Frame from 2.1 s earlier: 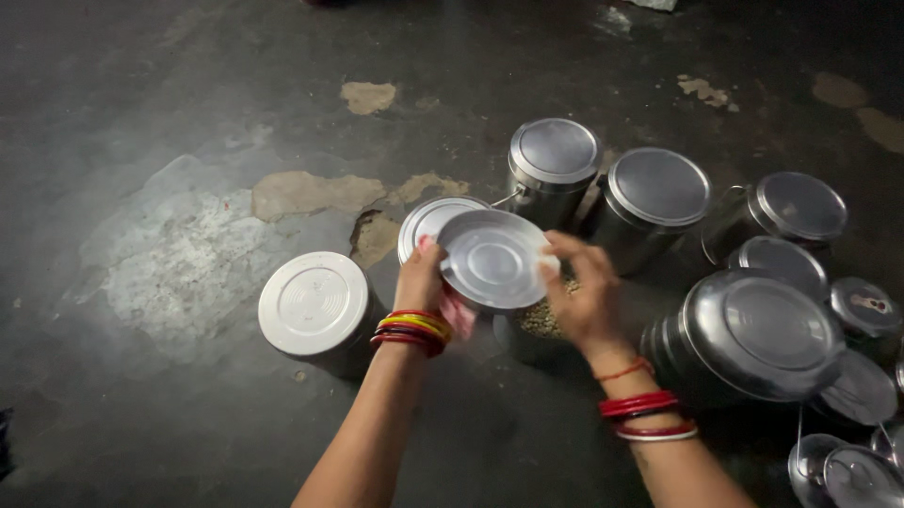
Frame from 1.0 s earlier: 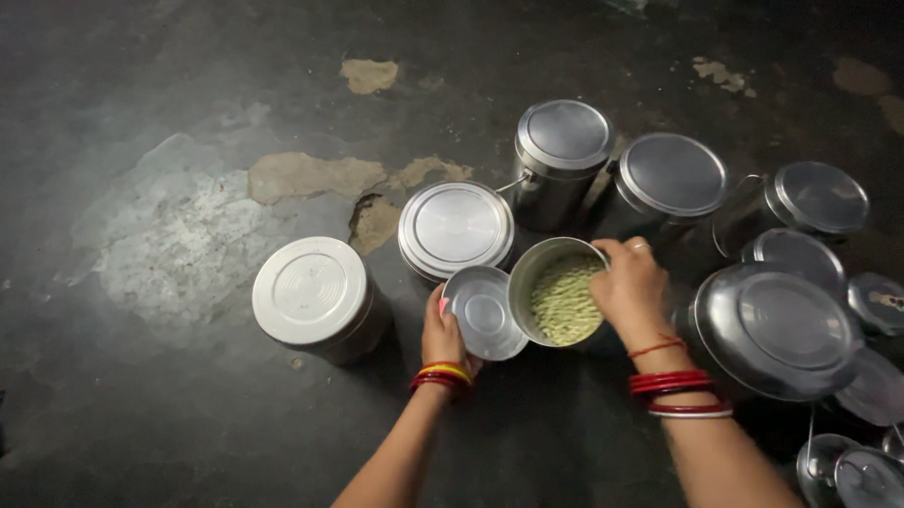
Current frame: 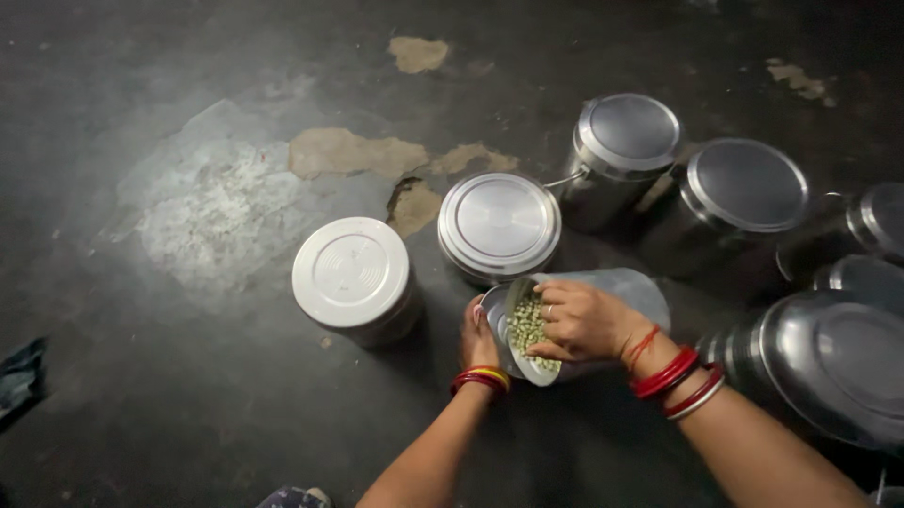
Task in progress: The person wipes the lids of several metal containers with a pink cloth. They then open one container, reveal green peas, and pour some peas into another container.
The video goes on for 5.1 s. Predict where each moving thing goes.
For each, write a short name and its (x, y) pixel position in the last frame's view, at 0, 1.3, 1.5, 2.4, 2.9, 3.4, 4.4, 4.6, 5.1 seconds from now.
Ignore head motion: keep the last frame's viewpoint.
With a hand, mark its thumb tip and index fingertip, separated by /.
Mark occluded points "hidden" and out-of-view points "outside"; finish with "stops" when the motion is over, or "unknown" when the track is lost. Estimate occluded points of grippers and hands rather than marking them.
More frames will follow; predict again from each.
shallow round steel lid: (500, 325) (514, 325) (522, 326) (535, 325) (534, 331) stops
open steel container of green peas: (582, 323) (601, 348) (608, 346) (640, 325) (654, 336) (665, 345) (686, 349) stops
pink cloth: (479, 313) (487, 309) (486, 310) (485, 319) (483, 326) (473, 321) (637, 277) (659, 282) (698, 346)
left hand: (480, 307)/(485, 298) (490, 302)/(494, 293) (489, 302)/(493, 293) (488, 312)/(491, 299) (484, 321)/(488, 307) (484, 316)/(476, 308) (643, 289)/(634, 262) (661, 282)/(668, 278) (707, 364)/(694, 367)
right hand: (531, 355)/(554, 333) (522, 334)/(552, 327) (536, 334)/(568, 329) (645, 300)/(666, 332) (677, 337)/(672, 336) (679, 350)/(671, 340) (721, 341)/(734, 317) (715, 342)/(724, 319) (739, 345)/(729, 317)

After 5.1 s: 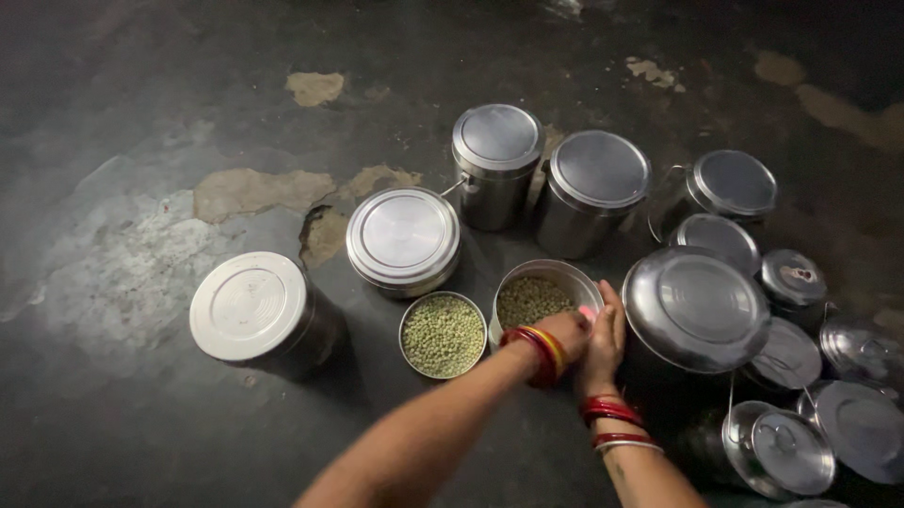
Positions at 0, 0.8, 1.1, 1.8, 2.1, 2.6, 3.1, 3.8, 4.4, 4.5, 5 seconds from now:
shallow round steel lid: (444, 336) (444, 336) (444, 336) (444, 336) (444, 336) (444, 336) (444, 336) (438, 340) (427, 324) (420, 314) (444, 254)
open steel container of green peas: (544, 313) (544, 313) (544, 313) (544, 313) (545, 306) (547, 295) (537, 289) (547, 284) (547, 284) (547, 284) (557, 284)
pink cloth: (586, 315) (557, 281) (546, 268) (519, 272) (505, 275) (507, 275) (477, 279) (398, 348) (390, 370) (381, 366) (425, 330)
left hand: (594, 329)/(588, 334) (532, 342)/(523, 336) (553, 270)/(548, 285) (532, 303)/(531, 303) (530, 311)/(520, 291) (520, 303)/(521, 284) (477, 287)/(476, 275) (404, 347)/(395, 345) (392, 325)/(399, 314) (383, 313)/(394, 305) (410, 273)/(425, 265)
right hand: (611, 306)/(603, 284) (598, 301)/(594, 287) (602, 301)/(597, 288) (596, 298)/(593, 287) (598, 290)/(597, 278) (576, 334)/(564, 328) (546, 347)/(552, 340) (480, 361)/(493, 347) (480, 337)/(491, 318) (476, 325)/(485, 304) (519, 314)/(518, 300)

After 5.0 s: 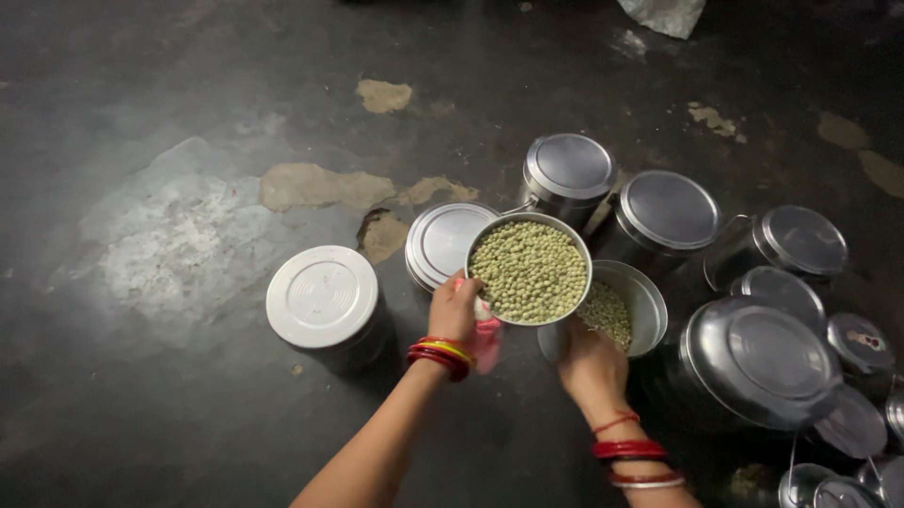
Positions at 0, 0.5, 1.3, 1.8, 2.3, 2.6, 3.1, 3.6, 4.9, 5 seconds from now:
shallow round steel lid: (528, 268) (546, 275) (591, 249) (600, 294) (606, 294) (597, 287) (581, 279) (568, 281) (543, 266) (542, 267)
open steel container of green peas: (614, 313) (562, 335) (553, 446) stops
pink cloth: (484, 339) (518, 344) (543, 321) (507, 345) (509, 348) (516, 346) (504, 343) (501, 347) (490, 338) (488, 337)
left hand: (476, 283)/(490, 278) (500, 287)/(510, 288) (518, 248)/(531, 259) (519, 264)/(529, 272) (521, 268)/(540, 267) (523, 268)/(533, 276) (504, 265)/(518, 269) (500, 269)/(510, 277) (477, 264)/(492, 268) (476, 265)/(492, 268)
right hand: (571, 337)/(570, 324) (559, 372)/(557, 367) (690, 250)/(686, 230) (680, 232)/(666, 212) (652, 276)/(633, 257) (622, 276)/(621, 259) (621, 246)/(611, 217) (592, 263)/(592, 250) (628, 223)/(613, 209) (625, 235)/(619, 222)

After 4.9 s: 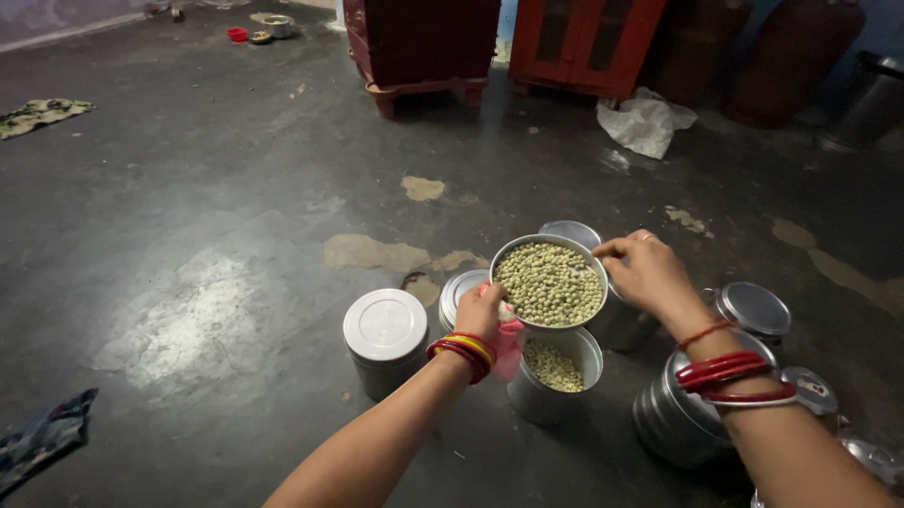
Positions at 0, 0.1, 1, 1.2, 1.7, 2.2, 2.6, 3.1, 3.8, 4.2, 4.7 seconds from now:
shallow round steel lid: (548, 282) (547, 283) (546, 284) (549, 286) (548, 285) (553, 287) (559, 287) (561, 292) (560, 297) (558, 296) (565, 309)
pink cloth: (508, 344) (508, 343) (505, 345) (508, 346) (506, 345) (509, 345) (514, 346) (514, 349) (514, 352) (512, 354) (518, 363)
left hand: (501, 288)/(511, 293) (500, 289)/(511, 292) (500, 289)/(510, 293) (503, 291)/(512, 296) (502, 290)/(511, 296) (505, 290)/(515, 298) (510, 292)/(520, 300) (512, 294)/(522, 301) (510, 299)/(521, 305) (508, 300)/(517, 308) (518, 306)/(529, 310)
right hand: (604, 260)/(595, 252) (603, 268)/(600, 261) (590, 285)/(590, 272) (587, 289)/(585, 278) (578, 274)/(568, 274) (607, 277)/(594, 273) (615, 266)/(605, 259) (609, 287)/(604, 275) (618, 284)/(604, 287) (607, 286)/(600, 276) (615, 297)/(616, 291)

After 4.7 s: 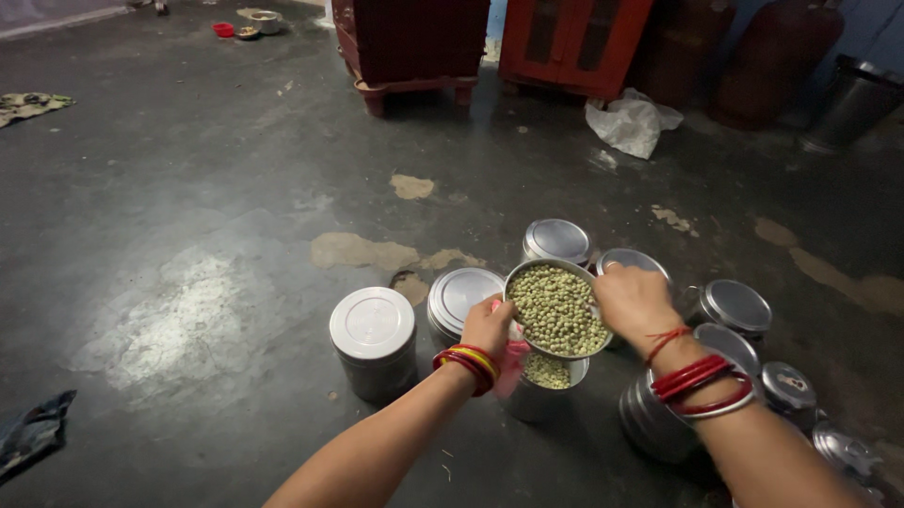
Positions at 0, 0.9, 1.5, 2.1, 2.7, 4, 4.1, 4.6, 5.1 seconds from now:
shallow round steel lid: (559, 309) (554, 304) (542, 299) (540, 300) (547, 305) stops
left hand: (512, 306)/(523, 310) (506, 303)/(520, 304) (495, 301)/(505, 308) (493, 303)/(504, 309) (501, 304)/(511, 309) stops
right hand: (609, 297)/(610, 291) (599, 287)/(593, 273) (558, 298)/(543, 287) (587, 288)/(581, 275) (552, 322)/(544, 305) (539, 324)/(538, 314) (540, 323)/(539, 314) (543, 323)/(542, 313) (554, 310)/(548, 303)

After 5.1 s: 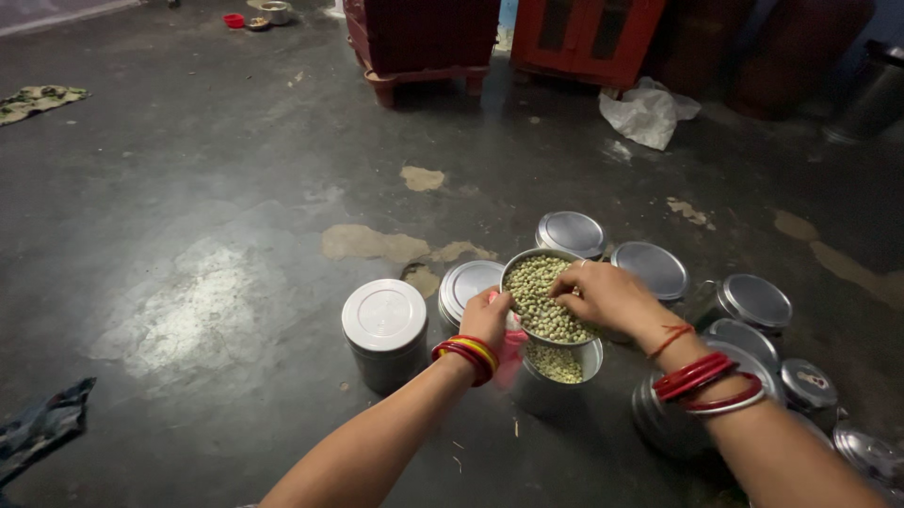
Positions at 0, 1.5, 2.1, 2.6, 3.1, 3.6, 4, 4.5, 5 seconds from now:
shallow round steel lid: (554, 298) (572, 311) (572, 312) (570, 313) (574, 329) stops
pink cloth: (511, 353) (520, 364) (520, 363) (517, 364) (522, 378) stops
left hand: (509, 297)/(518, 305) (522, 308)/(533, 314) (521, 309)/(532, 313) (519, 310)/(528, 319) (523, 321)/(530, 327) (520, 321)/(526, 328) (519, 316)/(529, 321) stops
right hand: (560, 301)/(554, 293) (567, 288)/(568, 283) (573, 287)/(572, 276) (574, 256)/(568, 251) (576, 241)/(554, 246) (561, 228)/(529, 241) (552, 251)/(533, 252) (561, 302)/(565, 299) (528, 303)/(529, 292)

